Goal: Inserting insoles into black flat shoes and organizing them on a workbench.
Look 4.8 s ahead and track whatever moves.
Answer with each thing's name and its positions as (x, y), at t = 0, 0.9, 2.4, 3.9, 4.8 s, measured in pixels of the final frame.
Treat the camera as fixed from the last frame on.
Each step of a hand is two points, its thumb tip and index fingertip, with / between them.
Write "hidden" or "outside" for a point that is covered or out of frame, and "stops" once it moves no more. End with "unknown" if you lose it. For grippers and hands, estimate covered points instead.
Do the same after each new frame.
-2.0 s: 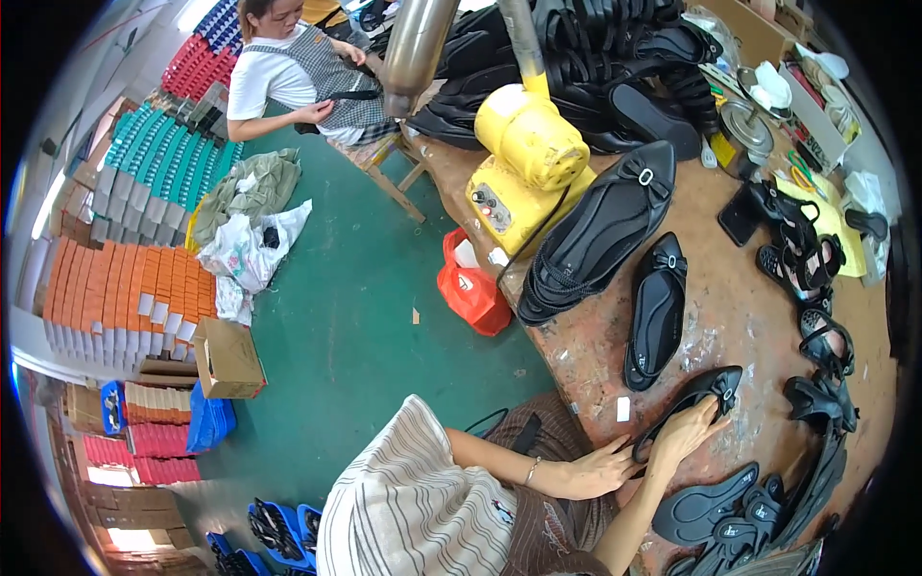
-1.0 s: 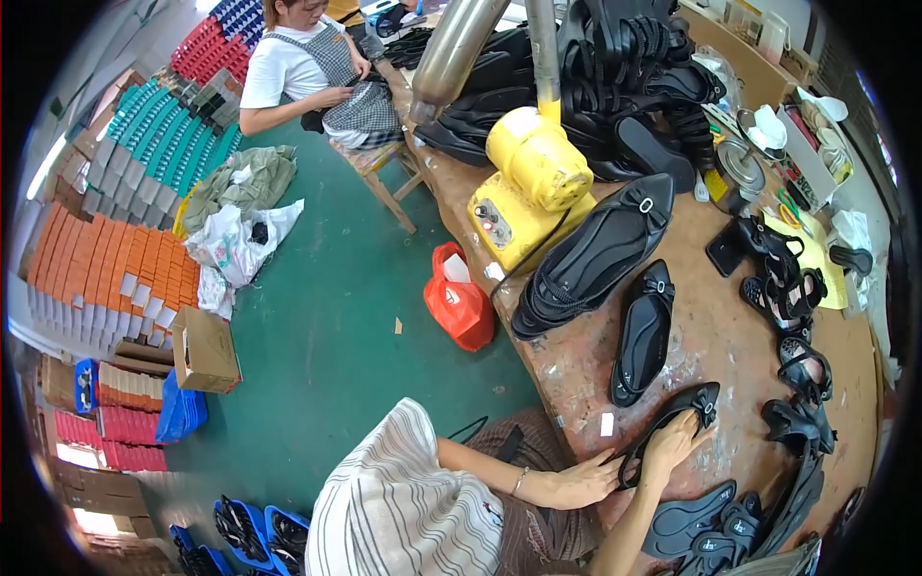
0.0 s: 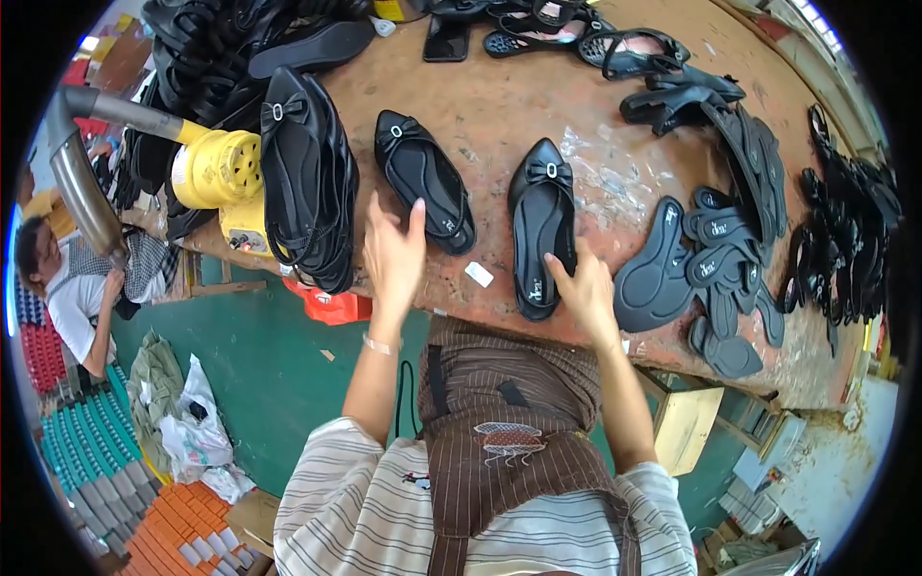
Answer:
black pointed flat shoe with bow: (542, 228) (407, 197) (392, 196) stops
black pointed flat shoe with bow: (670, 108) (670, 108) (547, 261) (558, 236) (561, 230)
black insole with white logo: (539, 248) (409, 209) (391, 213) stops
black insole with white logo: (653, 266) (651, 253) (553, 272) (559, 249) (549, 258)
left hand: (412, 213)/(393, 205) (369, 236)/(371, 212) (472, 280)/(455, 249) (541, 335)/(532, 329) (546, 342)/(547, 307)
right hand: (563, 255)/(570, 248) (641, 252)/(679, 248) (518, 281)/(510, 265) (582, 219)/(599, 191) (559, 230)/(564, 210)

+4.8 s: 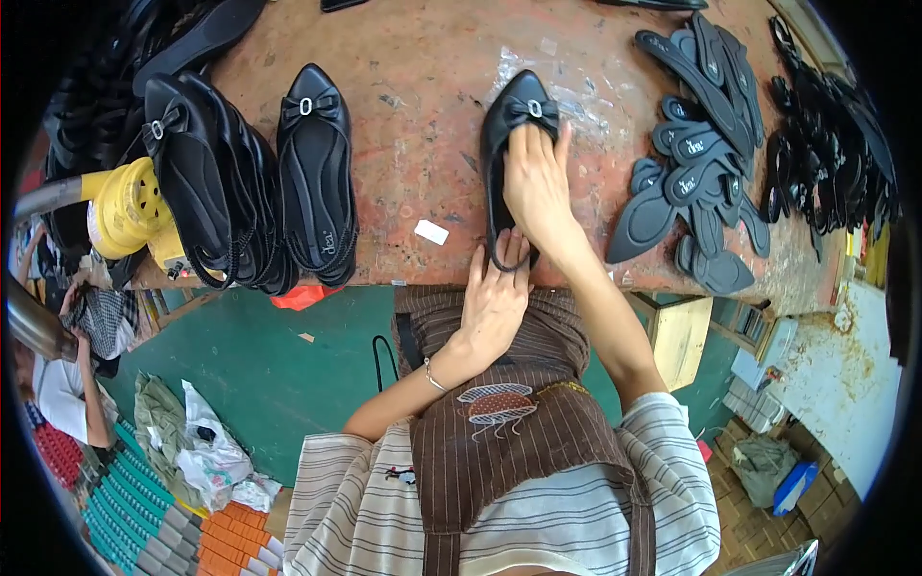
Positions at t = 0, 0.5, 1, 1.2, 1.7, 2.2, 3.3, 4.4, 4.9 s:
black pointed flat shoe with bow: (519, 161) (521, 160) (519, 149) (517, 162) (386, 89) (322, 149) stops
black pointed flat shoe with bow: outside outside outside outside outside outside (502, 221) (514, 227) (521, 187)
black insole with white logo: (510, 194) (511, 196) (513, 192) (513, 190) (386, 114) (320, 172) stops
black insole with white logo: (697, 86) (697, 86) (697, 86) (697, 86) (691, 73) (725, 182) (618, 227) (524, 228) (524, 192)
left hand: (524, 287)/(518, 249) (526, 275)/(523, 252) (527, 274)/(525, 235) (504, 253)/(485, 253) (344, 148)/(338, 162) (279, 192)/(265, 188) (426, 254)/(430, 241) (419, 217)/(415, 220) (449, 244)/(443, 253)
right hand: (516, 163)/(519, 139) (512, 165)/(516, 128) (506, 131)/(510, 135) (529, 169)/(498, 146) (693, 100)/(727, 78) (753, 169)/(746, 131) (588, 256)/(581, 211) (466, 271)/(441, 250) (555, 144)/(591, 108)

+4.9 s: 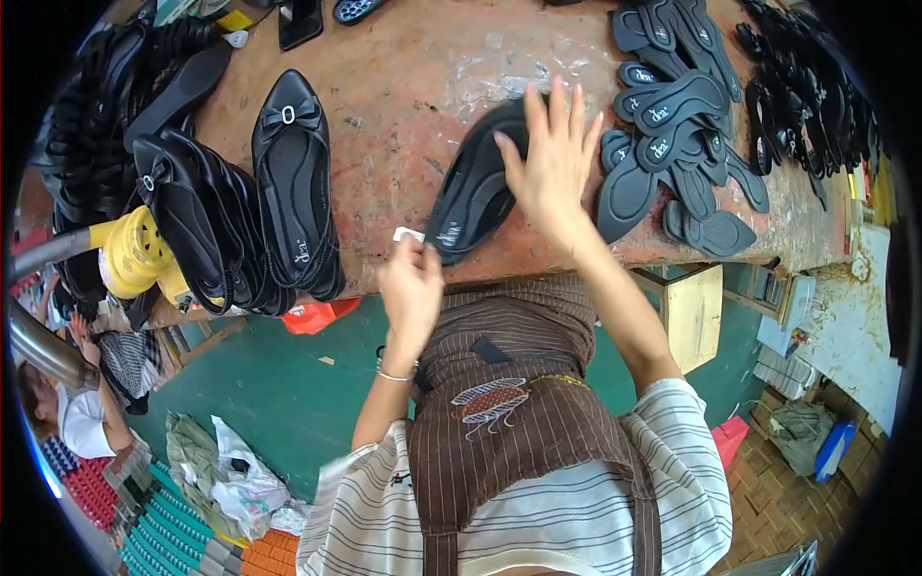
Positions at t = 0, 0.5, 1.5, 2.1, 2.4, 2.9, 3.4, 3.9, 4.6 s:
black pointed flat shoe with bow: (483, 180) (490, 161) (490, 160) (493, 156) (495, 150) (470, 152) (277, 159) (266, 168) (266, 168)
black insole with white logo: (483, 184) (504, 191) (485, 168) (488, 186) (482, 182) (468, 173) (283, 182) (270, 184) (270, 184)
black insole with white logo: hidden hidden hidden hidden hidden (689, 97) (746, 64) (643, 172) (765, 204)
black insole with white logo: hidden hidden hidden hidden hidden hidden (678, 111) (636, 94) (660, 128)
left hand: (429, 248)/(425, 257) (512, 280)/(508, 246) (508, 277)/(507, 251) (507, 272)/(506, 235) (523, 269)/(510, 229) (422, 176)/(411, 176) (259, 212)/(238, 202) (566, 135)/(593, 86) (657, 189)/(692, 169)
right hand: (510, 133)/(534, 90) (504, 220)/(491, 183) (492, 187)/(498, 141) (481, 145)/(487, 131) (492, 141)/(483, 124) (673, 136)/(655, 89) (748, 100)/(770, 94) (612, 203)/(622, 148) (784, 222)/(772, 175)

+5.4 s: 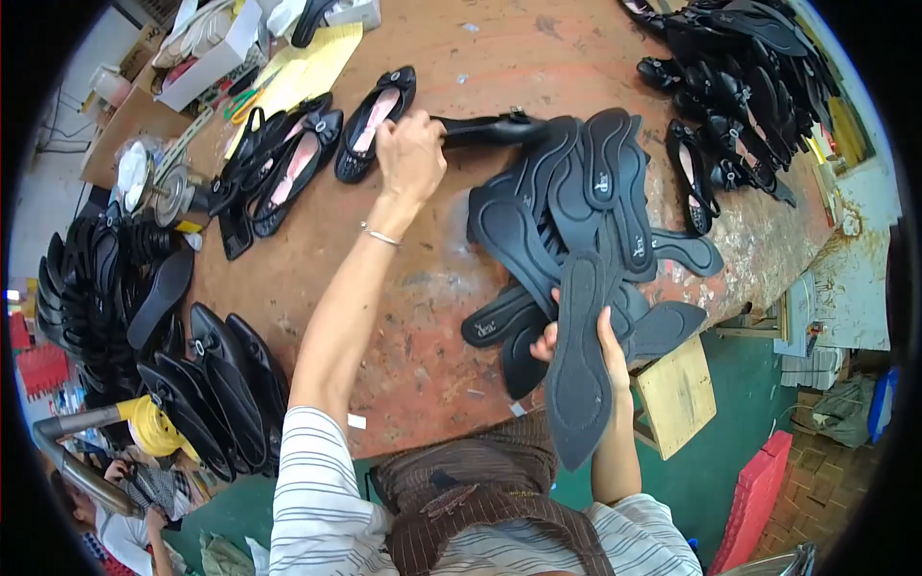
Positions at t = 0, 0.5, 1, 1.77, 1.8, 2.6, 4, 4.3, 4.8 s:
black pointed flat shoe with bow: (483, 131) (398, 373) (400, 373) (399, 379) (398, 380) (395, 377) (390, 334) (387, 327) (381, 333)
black insole with white logo: (579, 360) (471, 348) (406, 379) (392, 382) (391, 382) (388, 380) (392, 386) (391, 352) (380, 346)
left hand: (436, 144)/(440, 142) (374, 433)/(367, 421) (365, 409)/(343, 391) (373, 396)/(346, 390) (374, 398)/(345, 390) (353, 387)/(352, 392) (467, 417)/(447, 392) (462, 412)/(435, 379) (459, 410)/(443, 394)
right hand: (617, 306)/(560, 293) (508, 360)/(490, 320) (390, 405)/(368, 394) (396, 394)/(378, 382) (395, 394)/(377, 382) (395, 394)/(371, 385) (433, 390)/(401, 368) (404, 326)/(381, 297) (403, 358)/(380, 319)

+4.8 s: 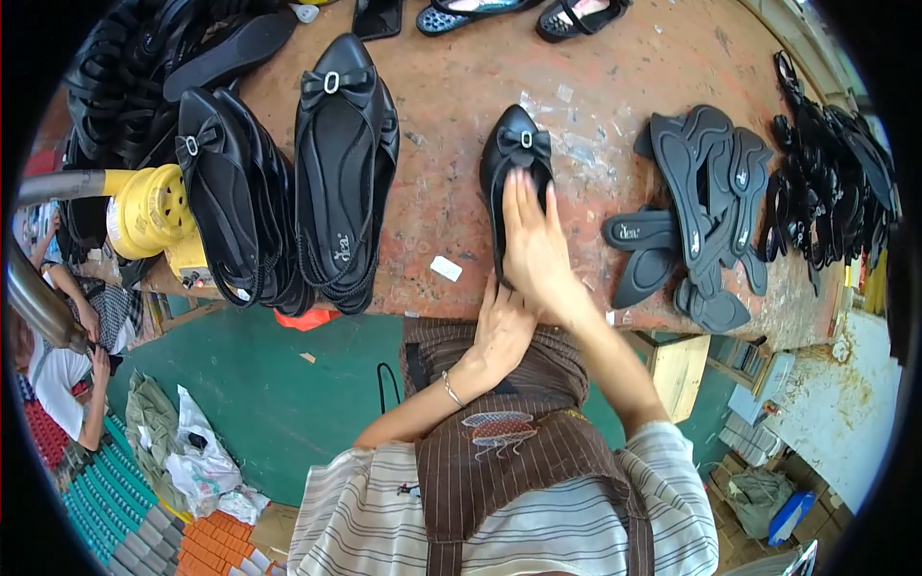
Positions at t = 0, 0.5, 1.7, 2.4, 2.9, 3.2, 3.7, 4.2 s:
black pointed flat shoe with bow: (516, 190) (521, 191) (319, 156) stops
black pointed flat shoe with bow: (581, 17) (581, 17) (581, 17) (581, 17) (581, 17) (583, 6) (542, 223) (506, 255)
black insole with white logo: (513, 202) (517, 217) (321, 177) (328, 174) stops
black insole with white logo: (678, 184) (678, 184) (678, 184) (688, 183) (781, 363) (762, 366) (700, 258) (542, 256)
left hand: (541, 305)/(533, 281) (538, 305)/(531, 264) (392, 248)/(367, 184) (705, 149)/(710, 139) (681, 238)/(699, 225) (585, 43)/(593, 23) (481, 260)/(498, 247) (428, 273)/(409, 241)
right hand: (519, 226)/(517, 177) (510, 174)/(514, 167) (505, 175)/(508, 156) (674, 218)/(695, 212) (790, 356)/(805, 344) (782, 367)/(792, 353) (700, 269)/(709, 219) (520, 280)/(500, 244)

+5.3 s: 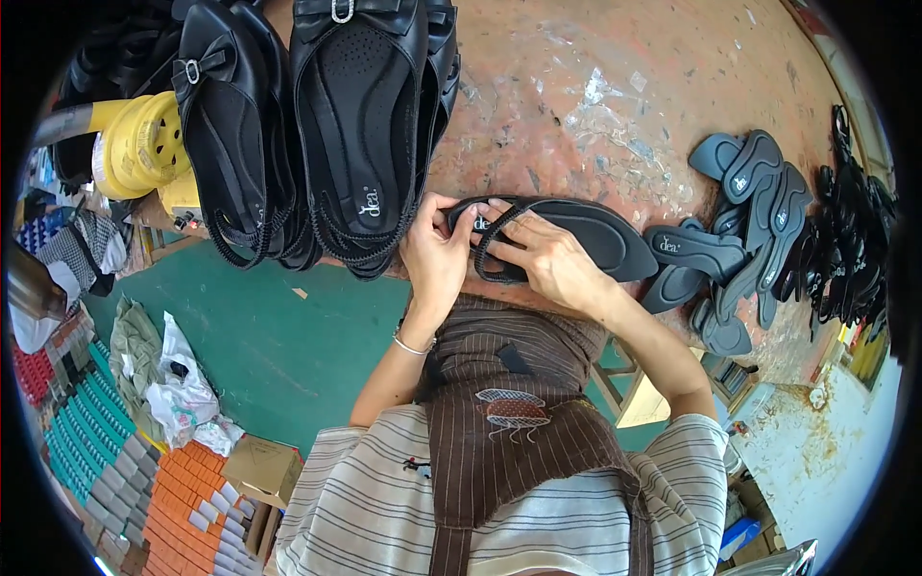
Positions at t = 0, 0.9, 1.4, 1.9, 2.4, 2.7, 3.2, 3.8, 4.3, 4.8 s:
black pointed flat shoe with bow: (545, 238) (581, 199) (568, 179) (570, 169) (570, 166) (562, 163) (562, 157) (548, 166) hidden (229, 103)
black insole with white logo: (559, 239) (582, 195) (555, 205) (558, 189) (565, 172) (552, 180) (549, 181) (545, 182) (113, 59) (232, 136)
black insole with white logo: (751, 166) (751, 166) (751, 166) (751, 166) (751, 166) (751, 166) (751, 166) (751, 166) (755, 173) (742, 148)
left hand: (468, 208)/(454, 211) (531, 280)/(518, 286) (548, 307)/(556, 263) (555, 297)/(560, 257) (554, 297)/(560, 258) (556, 287)/(560, 254) (553, 285)/(561, 244) (534, 193)/(491, 189) (115, 112)/(90, 114) (168, 136)/(142, 140)
right hand: (502, 277)/(492, 244) (604, 131)/(648, 109) (572, 207)/(569, 160) (568, 164)/(574, 134) (563, 216)/(574, 166) (575, 178)/(574, 133) (559, 135)/(557, 137) (654, 225)/(649, 201) (747, 178)/(754, 172) (735, 152)/(745, 151)

